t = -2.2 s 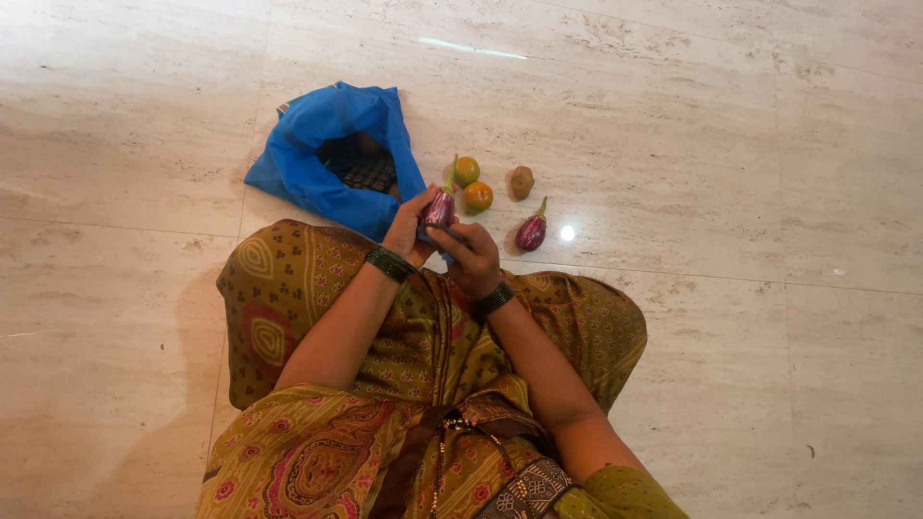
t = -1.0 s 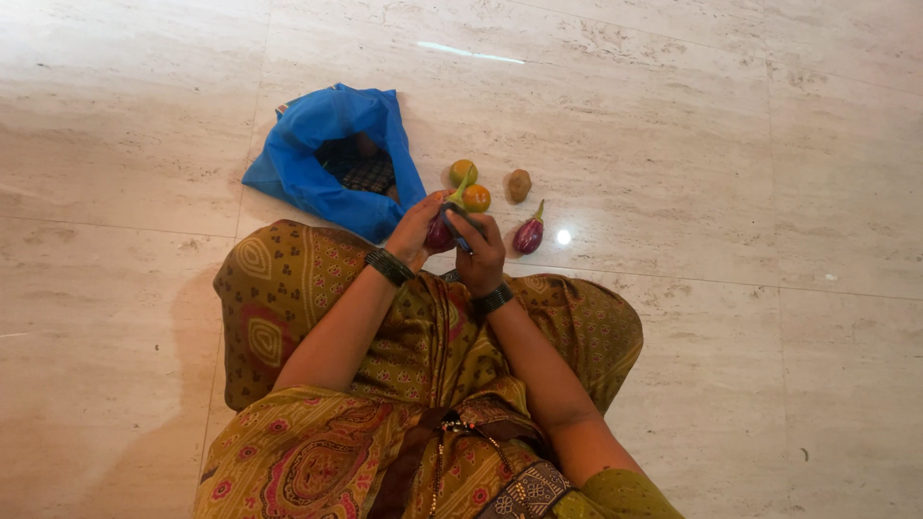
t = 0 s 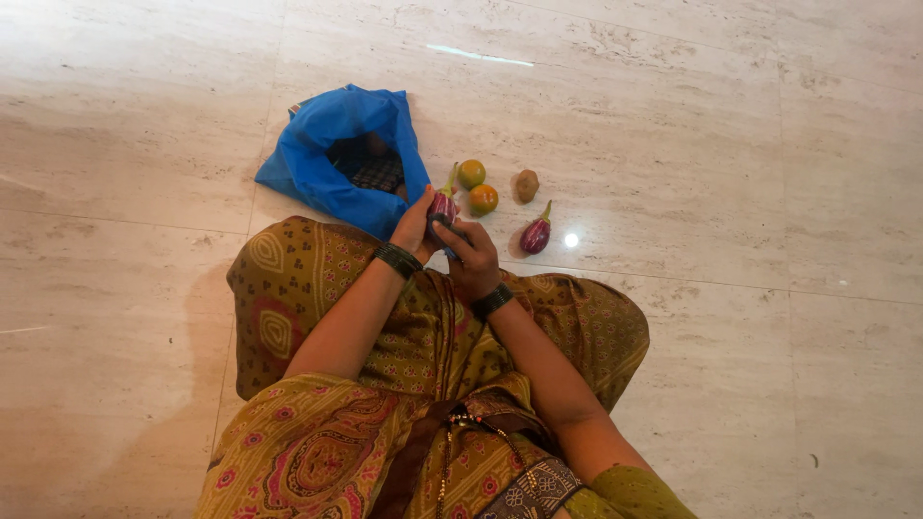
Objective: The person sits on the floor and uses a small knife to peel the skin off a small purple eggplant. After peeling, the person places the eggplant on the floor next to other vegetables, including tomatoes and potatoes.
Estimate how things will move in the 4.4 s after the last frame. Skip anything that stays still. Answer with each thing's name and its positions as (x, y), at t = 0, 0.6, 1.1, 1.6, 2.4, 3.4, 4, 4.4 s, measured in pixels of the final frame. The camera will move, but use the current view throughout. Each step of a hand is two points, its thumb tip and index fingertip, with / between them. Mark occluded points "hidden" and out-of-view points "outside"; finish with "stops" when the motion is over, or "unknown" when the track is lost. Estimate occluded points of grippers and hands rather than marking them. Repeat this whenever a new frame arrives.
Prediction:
small purple striped eggplant: (443, 211) (447, 229) (448, 217) (442, 208) (440, 210) (461, 221) (459, 213) (470, 221)
small dark blue cloth: (448, 229) (470, 225) (462, 229) (454, 223) (453, 226) (469, 249) (498, 218) (498, 222)
left hand: (429, 184)/(454, 190) (446, 191)/(461, 201) (438, 190)/(460, 198) (429, 180)/(452, 186) (433, 180)/(453, 186) (481, 237)/(458, 200) (484, 224)/(449, 196) (485, 237)/(460, 209)
right hand: (452, 245)/(436, 223) (468, 224)/(464, 202) (461, 236)/(448, 216) (457, 235)/(444, 216) (455, 241)/(440, 220) (471, 226)/(459, 230) (503, 219)/(490, 218) (481, 218)/(488, 208)

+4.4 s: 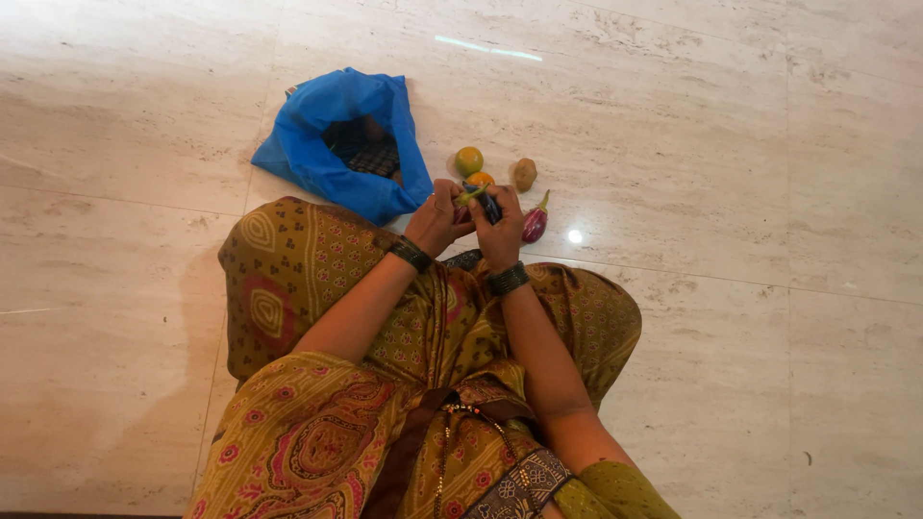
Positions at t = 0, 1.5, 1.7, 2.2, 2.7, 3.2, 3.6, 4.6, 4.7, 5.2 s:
small dark blue cloth: (489, 205) (509, 201) (515, 201) (513, 202) (512, 200) (513, 202) (516, 202) (508, 198) (506, 199) (472, 198)
left hand: (477, 221)/(451, 191) (459, 184)/(472, 209) (475, 213)/(459, 183) (456, 186)/(470, 203) (453, 188)/(470, 208) (459, 196)/(470, 199) (467, 202)/(470, 194) (462, 196)/(479, 203) (460, 193)/(476, 203) (445, 181)/(460, 189)
right hand: (472, 200)/(479, 190) (500, 188)/(497, 186) (505, 185)/(503, 186) (503, 186)/(499, 186) (502, 184)/(497, 184) (502, 186)/(499, 185) (509, 185)/(503, 186) (496, 185)/(504, 171) (494, 191)/(511, 173) (474, 202)/(467, 188)

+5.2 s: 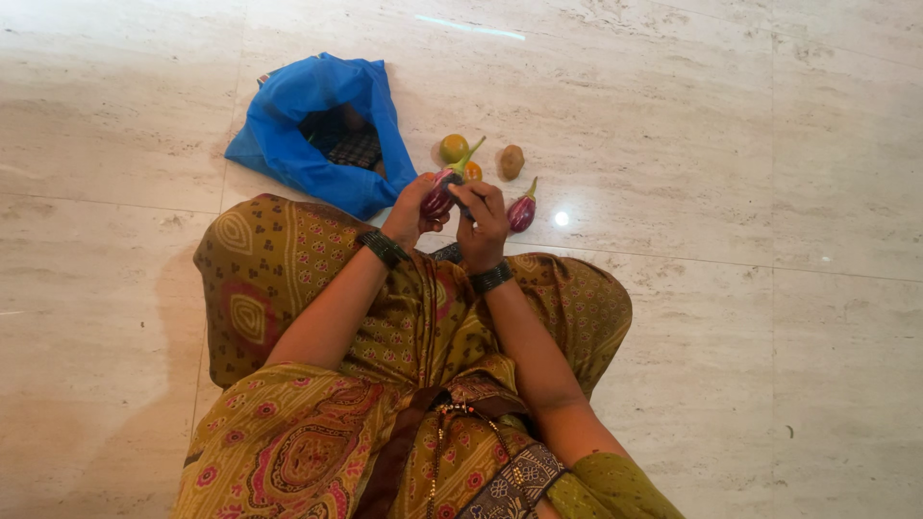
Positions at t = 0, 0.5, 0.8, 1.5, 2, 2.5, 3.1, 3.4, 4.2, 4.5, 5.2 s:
small dark blue cloth: (460, 195) (438, 205) (448, 209) (424, 203) (459, 185) (441, 193) (418, 203) (451, 191) (438, 197) (432, 199) (463, 180)
left hand: (430, 176)/(446, 184) (415, 171)/(435, 172) (415, 172)/(439, 170) (408, 171)/(439, 174) (431, 177)/(446, 175) (426, 175)/(439, 171) (408, 169)/(436, 171) (431, 178)/(448, 174) (413, 166)/(445, 171) (403, 163)/(436, 167) (429, 176)/(445, 166)
right hand: (462, 199)/(454, 185) (441, 214)/(425, 195) (447, 213)/(433, 208) (434, 218)/(418, 203) (467, 196)/(455, 170) (452, 208)/(438, 191) (418, 220)/(409, 207) (463, 197)/(446, 180) (460, 200)/(439, 185) (436, 211)/(420, 194) (465, 197)/(451, 172)

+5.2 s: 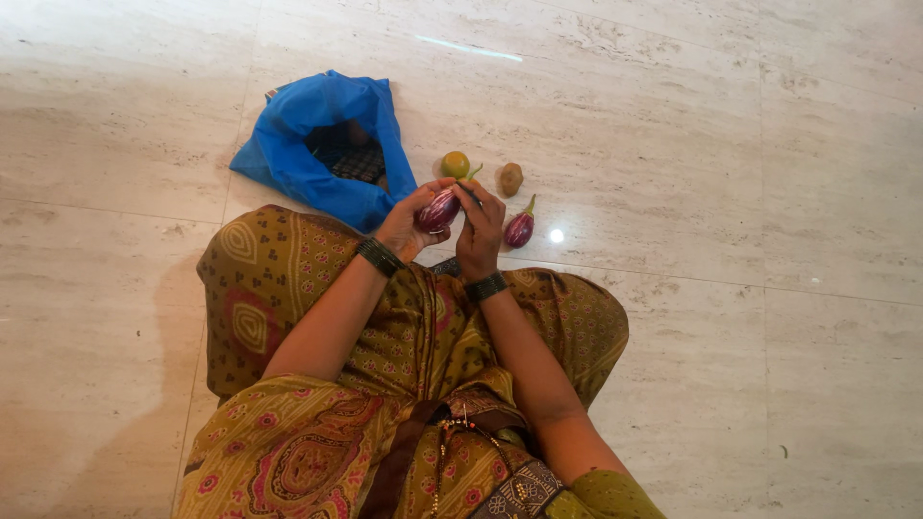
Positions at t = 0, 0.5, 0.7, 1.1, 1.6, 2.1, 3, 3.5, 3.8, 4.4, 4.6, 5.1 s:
small dark blue cloth: (467, 195) (466, 194) (466, 194) (459, 197) (451, 201) (439, 213) (448, 207) (453, 204) hidden hidden hidden (443, 203)
left hand: (434, 190)/(449, 181) (417, 184)/(441, 178) (429, 194)/(450, 180) (421, 188)/(442, 184) (416, 175)/(443, 184) (426, 187)/(441, 174) (400, 177)/(438, 188) (406, 175)/(448, 186) (391, 169)/(436, 182) (396, 166)/(440, 183) (383, 167)/(431, 186) (399, 169)/(450, 190)
right hand: (469, 211)/(456, 187) (442, 221)/(428, 205) (470, 209)/(455, 188) (422, 239)/(409, 224) (463, 209)/(451, 190) (446, 220)/(432, 207) (427, 237)/(413, 222) (464, 215)/(450, 191) (428, 233)/(414, 221) (448, 221)/(432, 207) (427, 236)/(414, 227) (457, 213)/(440, 196)

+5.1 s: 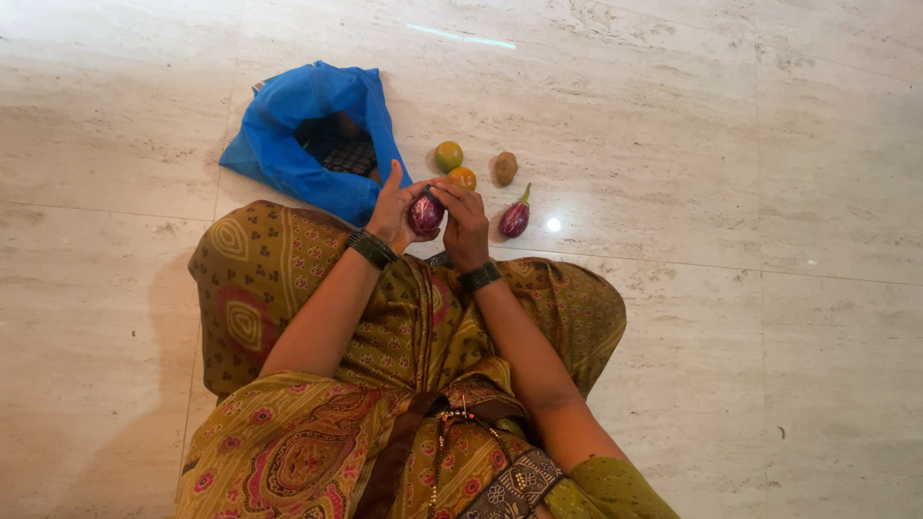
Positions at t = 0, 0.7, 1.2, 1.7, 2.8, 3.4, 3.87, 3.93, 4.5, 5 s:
small purple striped eggplant: (425, 212) (424, 207) (420, 190) (418, 195) (421, 186) (422, 185) (438, 211) (433, 212) (427, 208) (418, 189)
small dark blue cloth: (436, 195) (443, 194) (438, 199) (433, 203) (413, 201) (412, 202) (453, 186) (443, 189) (440, 188) (411, 208)
left hand: (390, 161)/(443, 181) (395, 162)/(442, 174) (403, 172)/(426, 165) (401, 172)/(424, 164) (407, 174)/(423, 169) (401, 177)/(422, 174) (428, 183)/(443, 178) (425, 182)/(440, 179) (420, 181)/(436, 186) (398, 176)/(424, 178)
right hand: (450, 205)/(433, 188) (452, 203)/(436, 183) (429, 221)/(413, 208) (440, 214)/(422, 196) (433, 219)/(417, 203) (427, 223)/(412, 205) (462, 200)/(447, 182) (456, 203)/(442, 185) (456, 201)/(441, 185) (429, 225)/(413, 209)

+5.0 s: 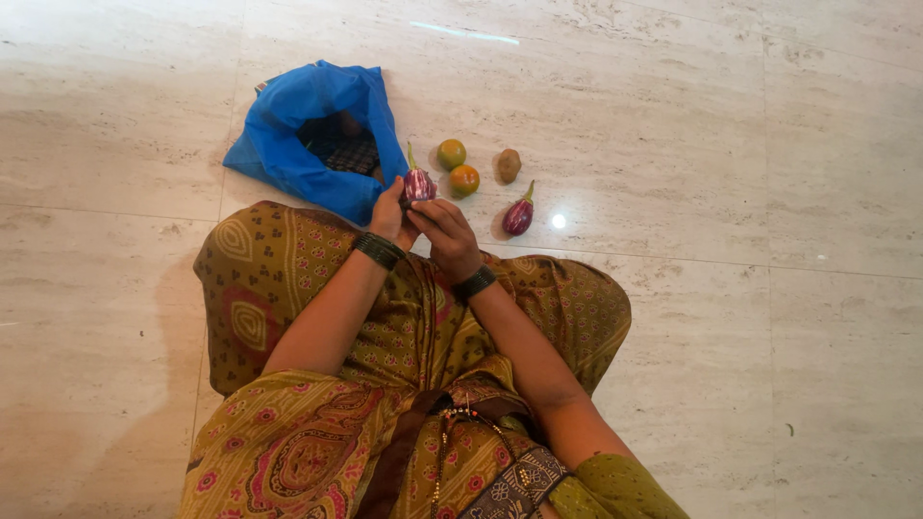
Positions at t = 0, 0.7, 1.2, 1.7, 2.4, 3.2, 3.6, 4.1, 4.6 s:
small purple striped eggplant: (418, 187) (425, 196) (429, 207) (418, 186) (420, 187) (413, 191) (431, 208) (418, 202) (417, 202)
small dark blue cloth: (411, 208) (418, 199) (437, 189) (414, 204) (414, 204) (414, 207) (438, 186) (425, 202) (424, 205)
left hand: (398, 175)/(424, 177) (411, 180)/(428, 180) (419, 180)/(432, 176) (400, 174)/(423, 170) (402, 176)/(422, 178) (395, 172)/(420, 179) (418, 182)/(432, 186) (399, 170)/(427, 187) (392, 170)/(425, 184)
right hand: (429, 224)/(413, 209) (439, 211)/(426, 197) (454, 202)/(435, 186) (424, 225)/(409, 210) (424, 223)/(410, 206) (426, 222)/(409, 207) (454, 199)/(436, 182) (440, 214)/(420, 201) (439, 218)/(419, 204)

